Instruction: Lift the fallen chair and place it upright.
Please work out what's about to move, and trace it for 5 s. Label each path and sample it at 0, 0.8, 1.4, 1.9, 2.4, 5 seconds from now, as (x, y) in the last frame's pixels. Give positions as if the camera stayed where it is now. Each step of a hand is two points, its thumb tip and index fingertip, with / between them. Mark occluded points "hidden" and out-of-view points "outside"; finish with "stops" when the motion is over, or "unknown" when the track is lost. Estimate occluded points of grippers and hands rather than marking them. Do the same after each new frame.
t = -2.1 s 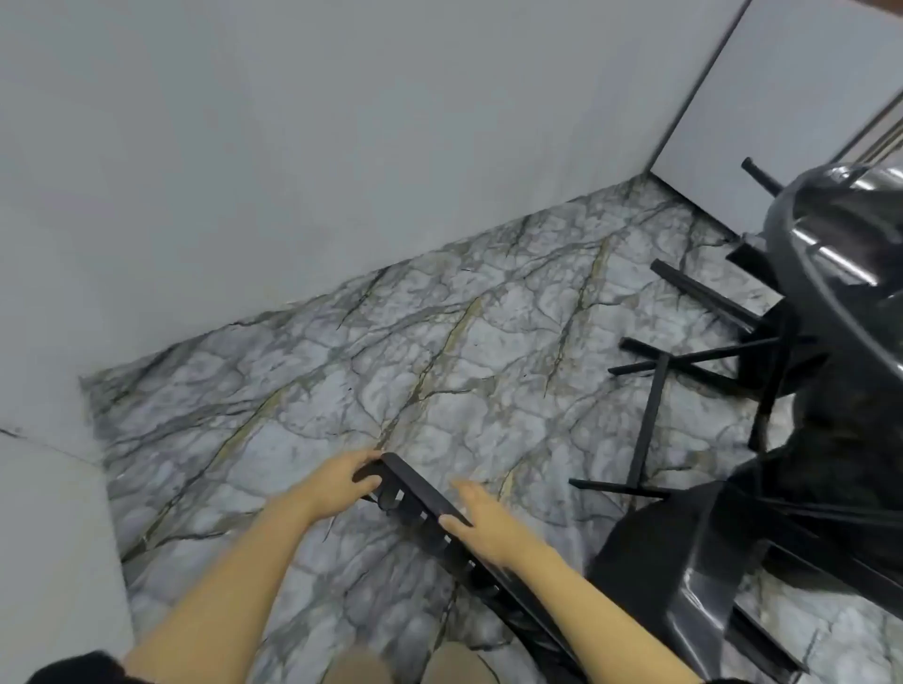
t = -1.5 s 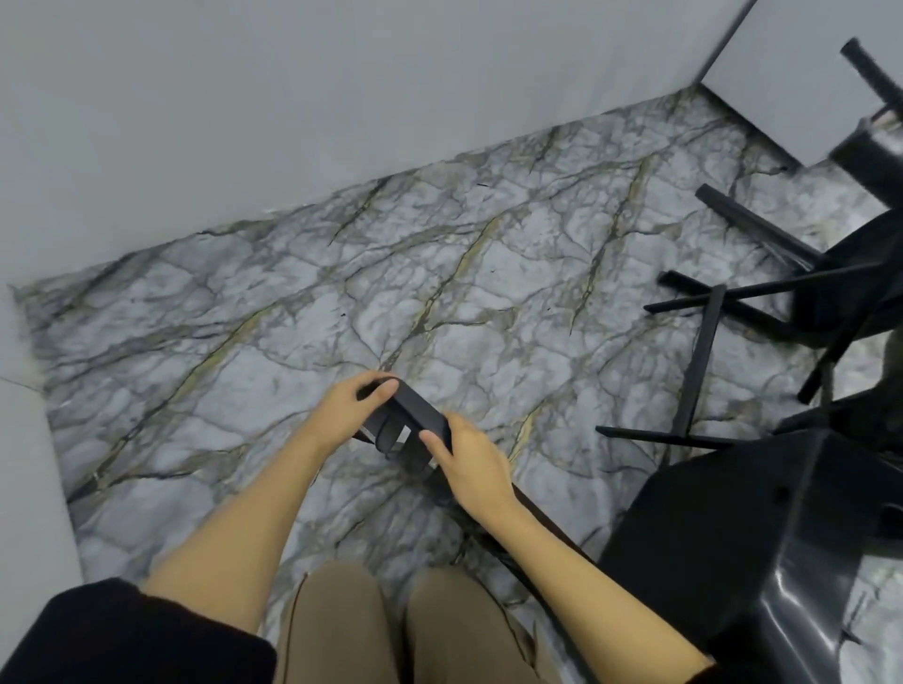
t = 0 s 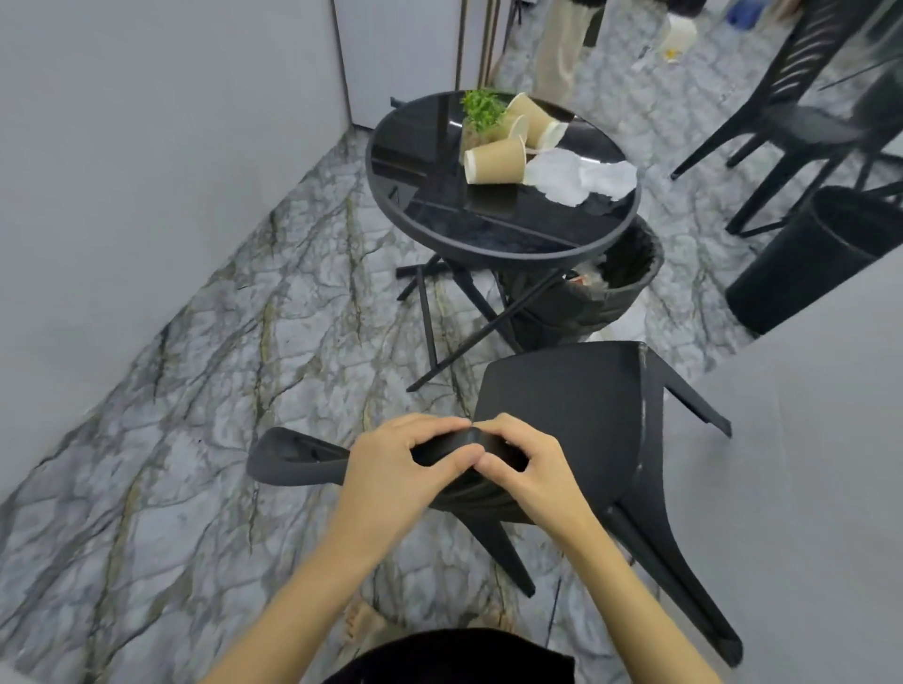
black plastic chair: (550, 451) (528, 465) (465, 410) (531, 451) (607, 514) (696, 391)
left hand: (480, 445)/(476, 418) (420, 462)/(420, 428) (442, 403)/(425, 399) (527, 488)/(511, 455) (399, 483)/(409, 457) (538, 363)/(533, 367)
right hand: (467, 451)/(460, 436) (463, 441)/(473, 452) (508, 389)/(490, 414) (609, 446)/(567, 451) (813, 503)/(716, 493) (874, 334)/(795, 353)

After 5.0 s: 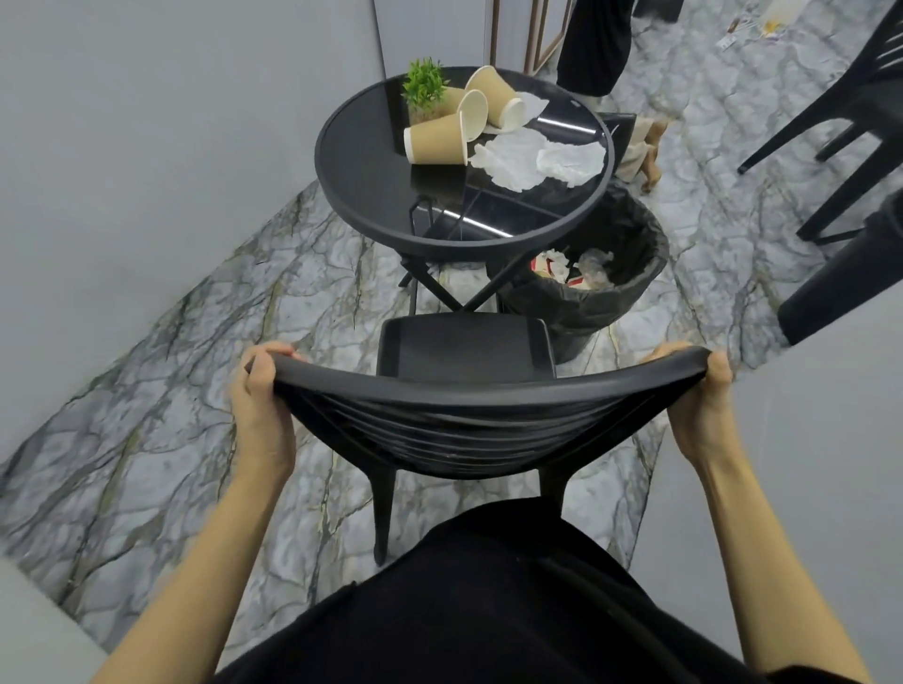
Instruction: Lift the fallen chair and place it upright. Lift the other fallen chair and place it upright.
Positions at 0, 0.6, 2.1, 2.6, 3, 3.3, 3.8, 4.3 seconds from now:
black plastic chair: (468, 402) (454, 517) (448, 418) stops
left hand: (268, 347)/(295, 352) (278, 469)/(301, 463) (20, 387)/(15, 358) (57, 239)/(65, 225) (105, 151)/(118, 145) (150, 100)/(164, 98) (233, 37)/(247, 37) (311, 7)/(326, 11)
right hand: (706, 357)/(644, 373) (715, 477)/(690, 444) (110, 335)/(130, 308) (139, 217)/(165, 208) (172, 151)/(200, 149) (207, 104)/(234, 107) (269, 41)/(291, 47) (337, 23)/(357, 35)

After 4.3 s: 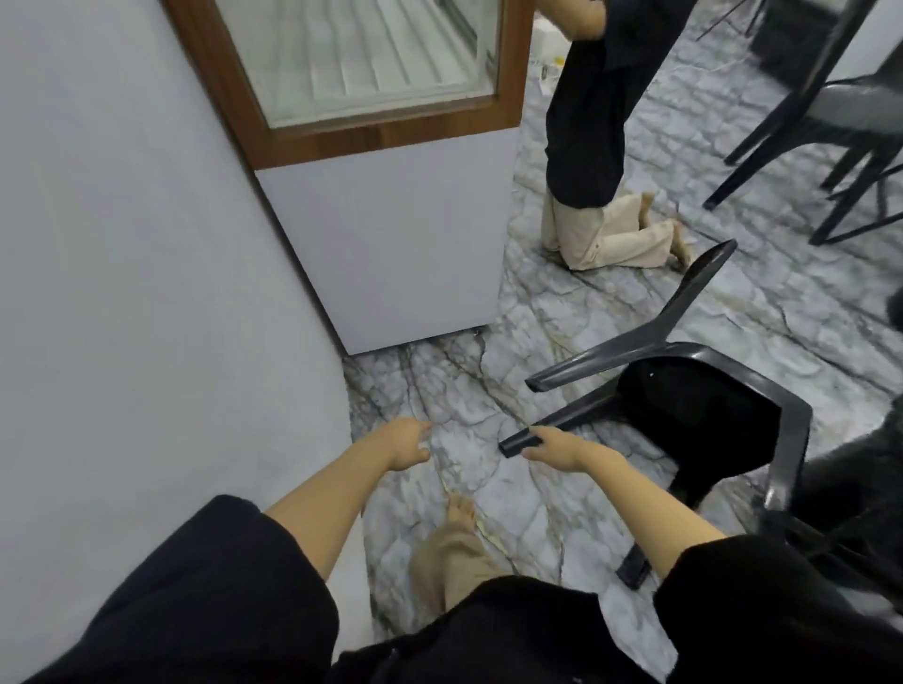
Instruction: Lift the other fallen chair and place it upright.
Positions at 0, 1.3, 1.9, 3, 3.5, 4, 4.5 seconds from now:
black plastic chair: (698, 402) (698, 402) (698, 402) (695, 385) (677, 375) (657, 420) (593, 434)
left hand: (428, 448)/(429, 417) (649, 215)/(661, 219) (731, 238)/(736, 237) (774, 202)/(775, 207) (764, 154)/(769, 165) (713, 146)/(725, 172) (677, 156)/(666, 202)
right hand: (520, 447)/(533, 423) (674, 244)/(692, 261) (717, 269)/(731, 284) (728, 233)/(738, 256) (703, 201)/(713, 228) (695, 187)/(707, 191) (652, 183)/(635, 240)

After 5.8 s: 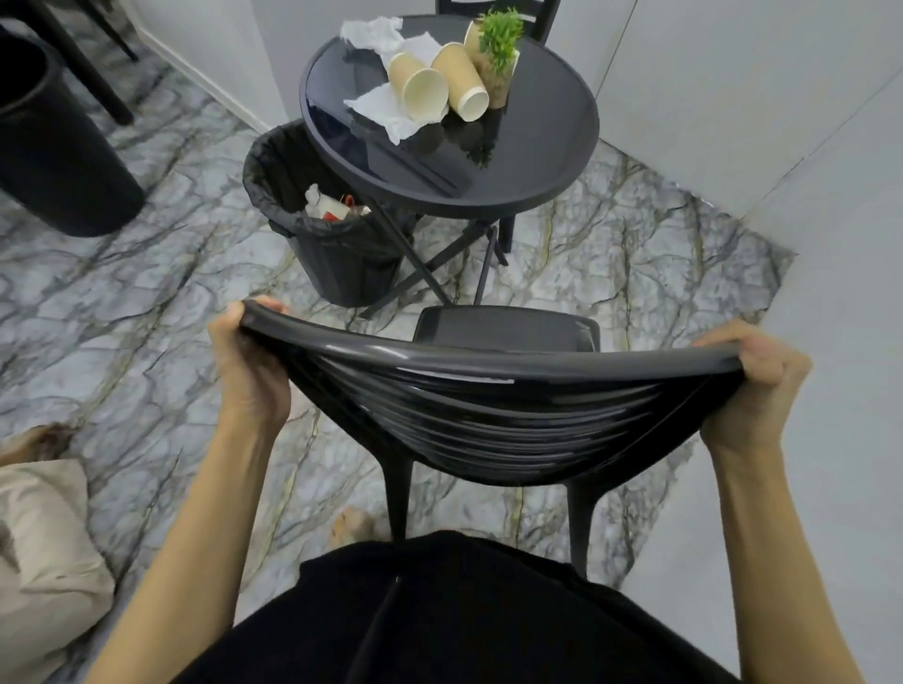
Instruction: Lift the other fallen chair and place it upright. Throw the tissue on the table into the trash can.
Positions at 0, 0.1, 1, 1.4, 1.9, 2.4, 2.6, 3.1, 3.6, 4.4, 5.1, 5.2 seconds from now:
black plastic chair: (467, 389) (462, 385) (376, 331) (369, 354) (361, 372) (358, 387) (356, 388) (339, 324) stops

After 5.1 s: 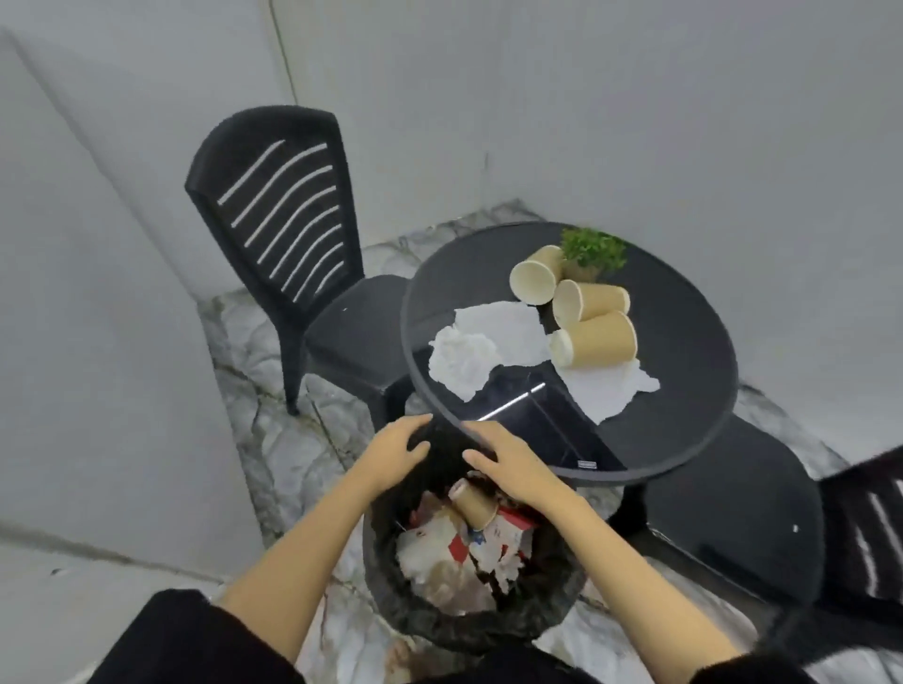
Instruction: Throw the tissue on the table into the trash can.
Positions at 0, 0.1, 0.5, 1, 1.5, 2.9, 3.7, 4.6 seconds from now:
crumpled white tissues: (501, 343) (501, 343) (501, 343) (504, 344) (505, 358) (521, 368) (480, 479) (446, 528)
left hand: (428, 443)/(431, 414) (448, 414)/(453, 387) (467, 363)/(473, 340) (487, 355)/(506, 337) (488, 367)/(504, 359) (507, 355)/(520, 345) (438, 489)/(456, 482) (433, 529)/(457, 507)
right hand: (463, 451)/(461, 421) (488, 420)/(485, 391) (522, 359)/(524, 339) (562, 383)/(562, 366) (559, 384)/(565, 372) (543, 351)/(535, 351) (461, 500)/(456, 496) (486, 551)/(497, 528)

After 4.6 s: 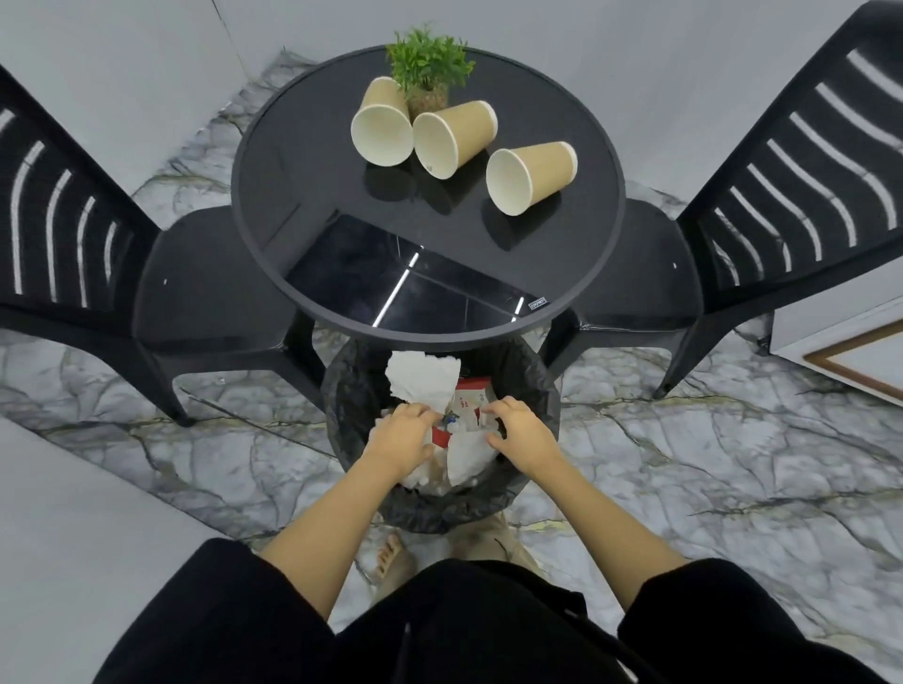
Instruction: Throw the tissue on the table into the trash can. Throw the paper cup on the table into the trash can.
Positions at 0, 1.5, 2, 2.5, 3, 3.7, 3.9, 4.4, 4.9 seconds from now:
brown paper cup: (532, 176) (513, 205) (516, 237) (506, 308) (494, 370) (477, 439) stops
brown paper cup: (454, 138) (449, 150) (453, 163) (459, 273) (419, 380) (446, 473) stops
left hand: (429, 442)/(439, 409) (469, 147)/(452, 146) (455, 150)/(450, 160) (470, 272)/(477, 263) (423, 410)/(425, 397) (432, 370)/(444, 334) (429, 326)/(439, 294) (414, 269)/(399, 235) (410, 269)/(396, 246)
right hand: (487, 429)/(483, 404) (516, 168)/(528, 149) (541, 193)/(537, 180) (525, 283)/(514, 280) (488, 380)/(479, 374) (478, 346)/(468, 313) (478, 299)/(466, 271) (453, 190)/(437, 166) (396, 127)/(385, 100)

